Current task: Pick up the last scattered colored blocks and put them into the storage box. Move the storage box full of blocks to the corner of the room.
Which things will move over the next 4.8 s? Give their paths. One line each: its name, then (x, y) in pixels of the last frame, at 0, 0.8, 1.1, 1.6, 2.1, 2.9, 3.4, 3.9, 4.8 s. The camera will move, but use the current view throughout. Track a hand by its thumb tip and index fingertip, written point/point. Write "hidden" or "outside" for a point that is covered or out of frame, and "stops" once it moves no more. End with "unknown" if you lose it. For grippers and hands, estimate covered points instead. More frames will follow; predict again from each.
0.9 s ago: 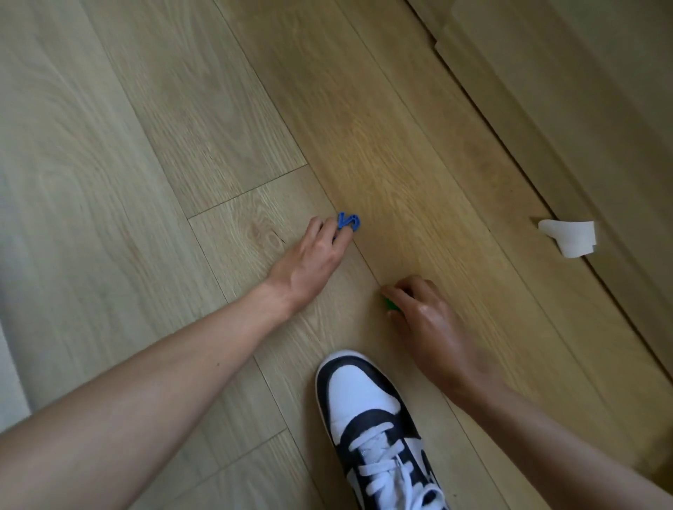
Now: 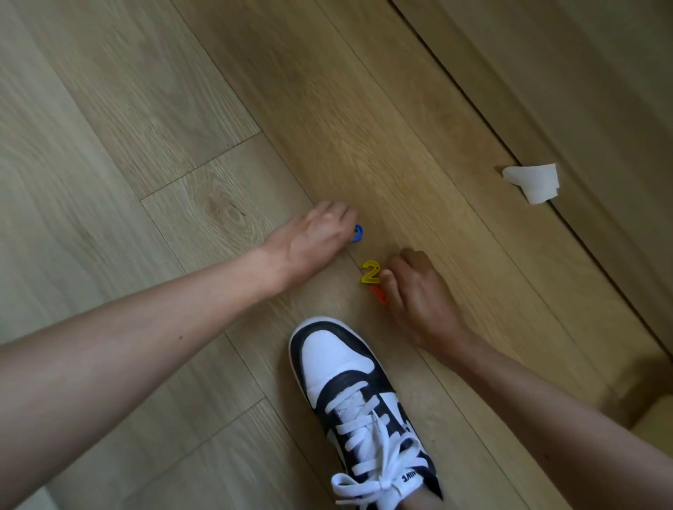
blue and green letter blocks: (356, 232) (373, 235) (586, 319) outside hidden hidden hidden hidden hidden
yellow, green and red blocks: (374, 280) (443, 272) outside outside outside hidden hidden hidden hidden
left hand: (347, 228)/(345, 229) (374, 233)/(363, 231) (600, 324)/(572, 326) outside outside outside outside unknown
right hand: (385, 270)/(391, 284) (433, 272)/(438, 265) outside outside outside outside outside unknown

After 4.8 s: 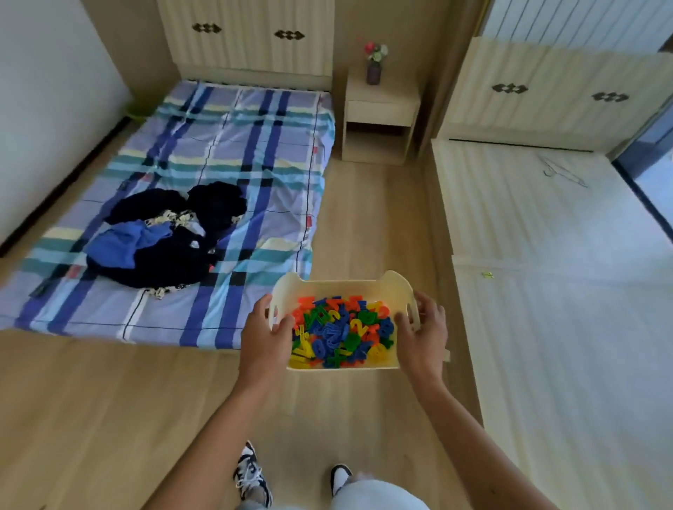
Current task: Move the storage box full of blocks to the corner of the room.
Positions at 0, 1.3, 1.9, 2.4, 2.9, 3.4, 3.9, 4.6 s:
cream storage box of colored blocks: (343, 324) outside outside outside outside outside outside (35, 244)
left hand: (289, 311)/(273, 289) outside outside outside outside outside outside outside/(2, 245)
right hand: (403, 313)/(414, 293) outside outside outside outside outside outside (18, 215)/(23, 212)

